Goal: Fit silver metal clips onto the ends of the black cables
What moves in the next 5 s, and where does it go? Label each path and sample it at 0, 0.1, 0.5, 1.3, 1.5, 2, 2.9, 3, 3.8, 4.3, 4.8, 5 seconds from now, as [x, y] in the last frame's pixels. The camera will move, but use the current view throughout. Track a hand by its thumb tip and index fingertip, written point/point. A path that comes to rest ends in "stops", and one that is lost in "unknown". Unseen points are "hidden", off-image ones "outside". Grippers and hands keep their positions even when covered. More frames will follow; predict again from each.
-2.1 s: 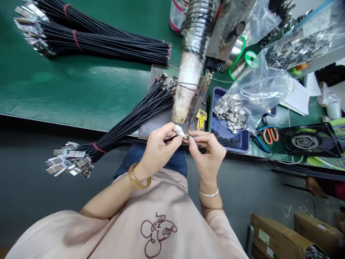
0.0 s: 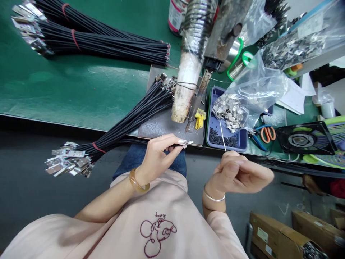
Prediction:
single black cable: [174, 146] [173, 146] [168, 142] [168, 140] [168, 141] [169, 144] [164, 138] [165, 142] [171, 144] [168, 140] stops
silver metal clip: [189, 142] [189, 142] [186, 137] [187, 134] [187, 136] [188, 140] hidden hidden hidden hidden hidden hidden
silver metal clip: hidden hidden hidden hidden hidden hidden [231, 129] [224, 135] [186, 138] [189, 138] [189, 137] [192, 138]
thin piece of solder wire: hidden [217, 134] hidden hidden hidden hidden hidden hidden hidden [201, 120] stops
left hand: [182, 145]/[187, 147] [182, 145]/[186, 146] [181, 138]/[181, 143] [181, 136]/[180, 141] [180, 138]/[181, 142] [181, 141]/[181, 146] [179, 139]/[176, 137] [181, 140]/[180, 138] [183, 142]/[183, 145] [184, 139]/[181, 147] [186, 142]/[185, 145] [185, 143]/[185, 146]

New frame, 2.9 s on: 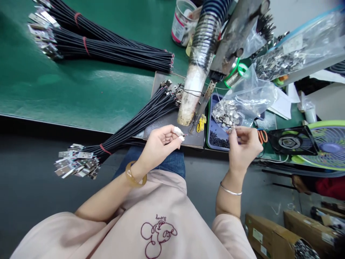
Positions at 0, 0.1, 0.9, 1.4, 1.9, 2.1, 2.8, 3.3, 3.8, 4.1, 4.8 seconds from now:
single black cable: [170, 140] [171, 143] [176, 145] [174, 142] [173, 142] [173, 142] [173, 139] stops
silver metal clip: [230, 132] [225, 137] [190, 140] [194, 140] [193, 139] [196, 139] [191, 135] stops
thin piece of solder wire: hidden hidden hidden [204, 123] [205, 122] [205, 121] [206, 114] [205, 118] stops
left hand: [184, 141]/[182, 139] [186, 141]/[185, 140] [187, 144]/[187, 147] [188, 141]/[185, 148] [190, 144]/[189, 146] [189, 144]/[189, 148] [188, 138]/[187, 140] [189, 136]/[189, 139] [187, 140]/[187, 146] [187, 137]/[188, 142] [186, 138]/[189, 140]
right hand: [234, 129]/[235, 134] [227, 135]/[230, 142] [192, 143]/[190, 145] [202, 149]/[199, 146] [204, 144]/[199, 146] [205, 146]/[202, 147] [192, 143]/[193, 144] stops

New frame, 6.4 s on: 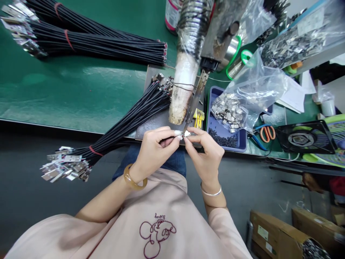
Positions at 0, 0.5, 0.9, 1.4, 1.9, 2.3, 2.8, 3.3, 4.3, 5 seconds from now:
single black cable: [165, 140] [165, 140] [166, 141] [164, 144] [165, 142] [165, 142] [168, 146] [164, 150] [164, 146] [166, 145]
silver metal clip: [187, 134] [186, 134] [187, 136] [183, 139] [183, 136] [183, 137] [187, 142] [186, 142] [185, 142] [184, 138]
left hand: [179, 137]/[180, 144] [179, 137]/[178, 146] [179, 140]/[182, 143] [179, 140]/[179, 141] [179, 137]/[179, 137] [178, 138]/[180, 138] [178, 143]/[185, 144] [175, 147]/[178, 152] [180, 145]/[179, 147] [180, 144]/[176, 145]
right hand: [187, 139]/[186, 143] [188, 141]/[186, 145] [189, 141]/[188, 145] [185, 141]/[186, 145] [185, 138]/[184, 141] [185, 141]/[183, 143] [193, 136]/[195, 139] [194, 146]/[191, 144] [217, 126]/[218, 128] [188, 141]/[186, 138]

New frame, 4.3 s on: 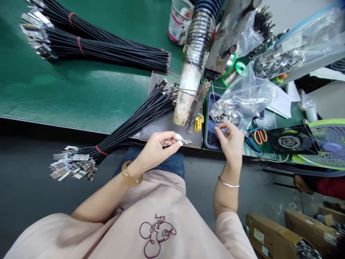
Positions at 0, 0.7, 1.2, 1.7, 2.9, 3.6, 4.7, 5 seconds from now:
single black cable: [168, 145] [170, 145] [169, 145] [169, 144] [171, 139] [147, 149] hidden hidden
thin piece of solder wire: [214, 97] hidden hidden hidden [202, 115] hidden hidden hidden
left hand: [183, 145]/[182, 147] [183, 144]/[179, 145] [183, 145]/[179, 148] [184, 144]/[184, 147] [184, 138]/[184, 140] [171, 179]/[173, 166] unknown
right hand: [215, 128]/[216, 131] [190, 141]/[188, 139] [186, 144]/[184, 141] [225, 142]/[229, 138] [191, 139]/[193, 143] [229, 130]/[232, 134] [217, 128]/[222, 132] [216, 129]/[222, 131]

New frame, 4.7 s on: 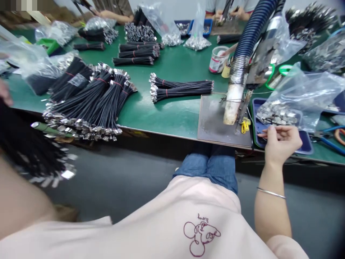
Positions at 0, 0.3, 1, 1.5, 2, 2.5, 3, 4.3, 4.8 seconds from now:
bundle of black cables with red band: [96, 79] [58, 58] [67, 90] [91, 90] [91, 90] [91, 90] hidden hidden hidden
bundle of black cables with red band: [182, 92] [182, 92] [182, 92] [179, 94] [185, 121] [178, 138] [194, 171] [177, 138] [182, 127]
right hand: [268, 126]/[275, 130] [267, 129]/[274, 129] [264, 126]/[269, 128] [273, 126]/[273, 131] [274, 128]/[274, 132] [212, 161]/[205, 150] [209, 155]/[201, 157] [206, 142]/[198, 145] [267, 147]/[260, 141]

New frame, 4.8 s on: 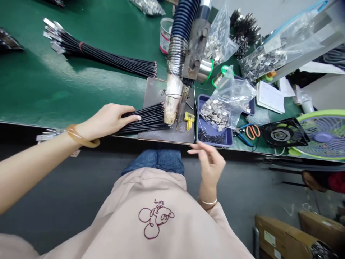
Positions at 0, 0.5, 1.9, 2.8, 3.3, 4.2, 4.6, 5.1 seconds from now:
bundle of black cables with red band: [108, 126] [112, 119] [119, 123] stops
single black cable: hidden hidden hidden [162, 142] [139, 136] stops
silver metal clip: hidden hidden hidden [182, 137] [175, 138] [173, 140] stops
thin piece of solder wire: hidden hidden [200, 98] [187, 126] hidden hidden hidden hidden
left hand: [141, 117]/[135, 116] [151, 114]/[145, 107] [162, 127]/[161, 126] [174, 142]/[175, 143] [173, 141]/[169, 149] [174, 143]/[167, 150] [175, 145]/[164, 152] [174, 146]/[164, 152]
right hand: [199, 149]/[195, 143] [204, 136]/[203, 135] [212, 131]/[212, 132] [185, 141]/[183, 141] [176, 142]/[174, 141] [176, 145]/[172, 142] stops

